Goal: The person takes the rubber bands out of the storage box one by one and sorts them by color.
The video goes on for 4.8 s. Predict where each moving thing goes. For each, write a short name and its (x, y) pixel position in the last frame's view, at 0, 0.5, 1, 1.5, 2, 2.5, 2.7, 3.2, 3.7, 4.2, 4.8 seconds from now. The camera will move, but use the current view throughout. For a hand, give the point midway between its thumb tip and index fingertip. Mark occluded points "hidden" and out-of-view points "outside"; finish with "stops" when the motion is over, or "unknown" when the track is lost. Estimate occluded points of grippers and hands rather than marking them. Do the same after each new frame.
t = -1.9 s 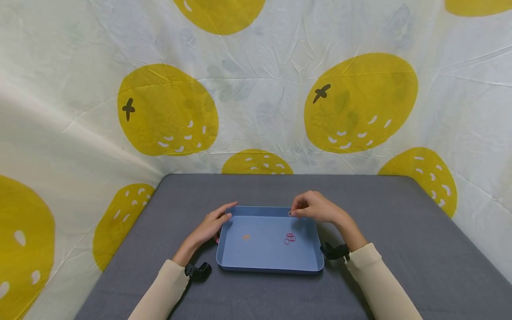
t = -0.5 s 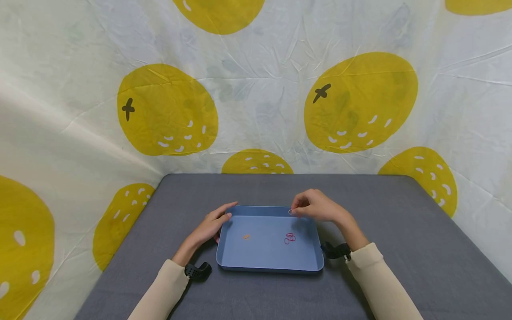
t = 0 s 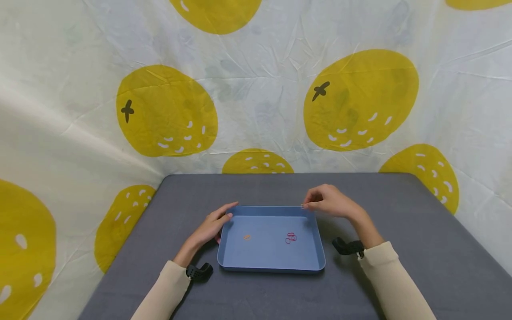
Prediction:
orange rubber band: (302, 207) (324, 207) (343, 205) (347, 213) stops
right hand: (310, 210) (333, 211) (351, 208) (356, 216) stops

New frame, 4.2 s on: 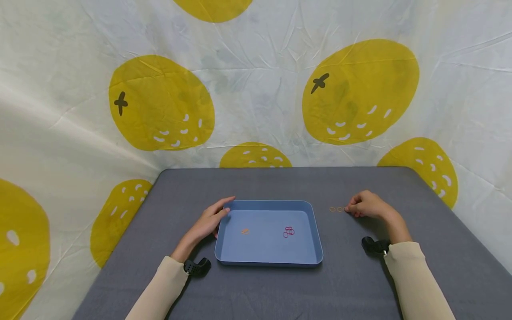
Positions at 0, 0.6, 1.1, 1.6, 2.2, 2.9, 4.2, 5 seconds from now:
right hand: (354, 213) (355, 214) (356, 213) (357, 212) (354, 205) (345, 196) (293, 194) (271, 201)

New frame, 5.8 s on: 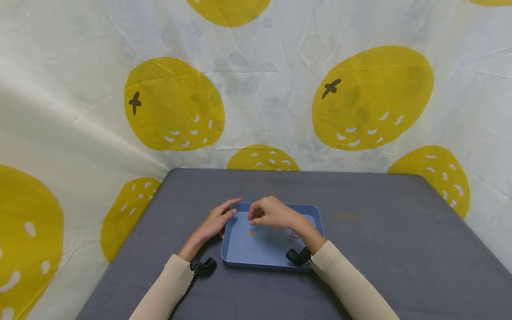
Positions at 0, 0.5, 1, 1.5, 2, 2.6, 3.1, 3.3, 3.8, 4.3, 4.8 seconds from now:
orange rubber band: (251, 232) (251, 232) (251, 233) (251, 233) (254, 226) (268, 216) (289, 214) (296, 213) (311, 211) (321, 209) (333, 208)
right hand: (255, 223) (253, 230) (255, 233) (256, 232) (259, 226) (274, 217) (296, 216) (303, 215) (318, 213) (329, 210) (341, 209)

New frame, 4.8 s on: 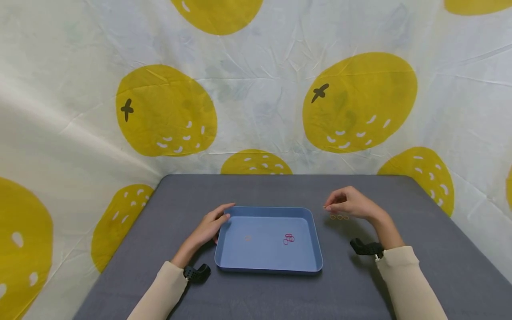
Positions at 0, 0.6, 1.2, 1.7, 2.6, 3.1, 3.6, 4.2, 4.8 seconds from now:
orange rubber band: (325, 209) (337, 208) (346, 211) (354, 218) stops
right hand: (332, 210) (345, 208) (354, 212) (360, 219) (361, 219) (362, 216) (355, 208) (345, 204) (322, 205)

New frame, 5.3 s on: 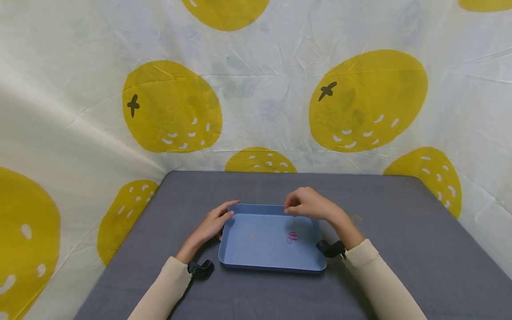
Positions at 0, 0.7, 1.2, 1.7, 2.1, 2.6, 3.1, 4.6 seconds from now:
orange rubber band: (251, 235) (251, 235) (251, 235) (253, 236) (253, 236) (255, 236) (256, 233) (283, 219)
right hand: (291, 213) (261, 229) (259, 235) (257, 236) (257, 237) (257, 235) (260, 232) (289, 220)

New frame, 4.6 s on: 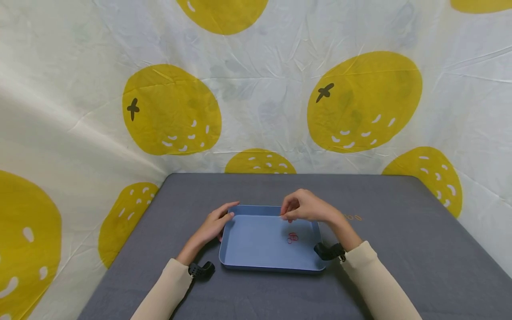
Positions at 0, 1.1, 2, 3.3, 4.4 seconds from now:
orange rubber band: (282, 219) (315, 211) (324, 209) stops
right hand: (288, 220) (322, 212) (332, 210) stops

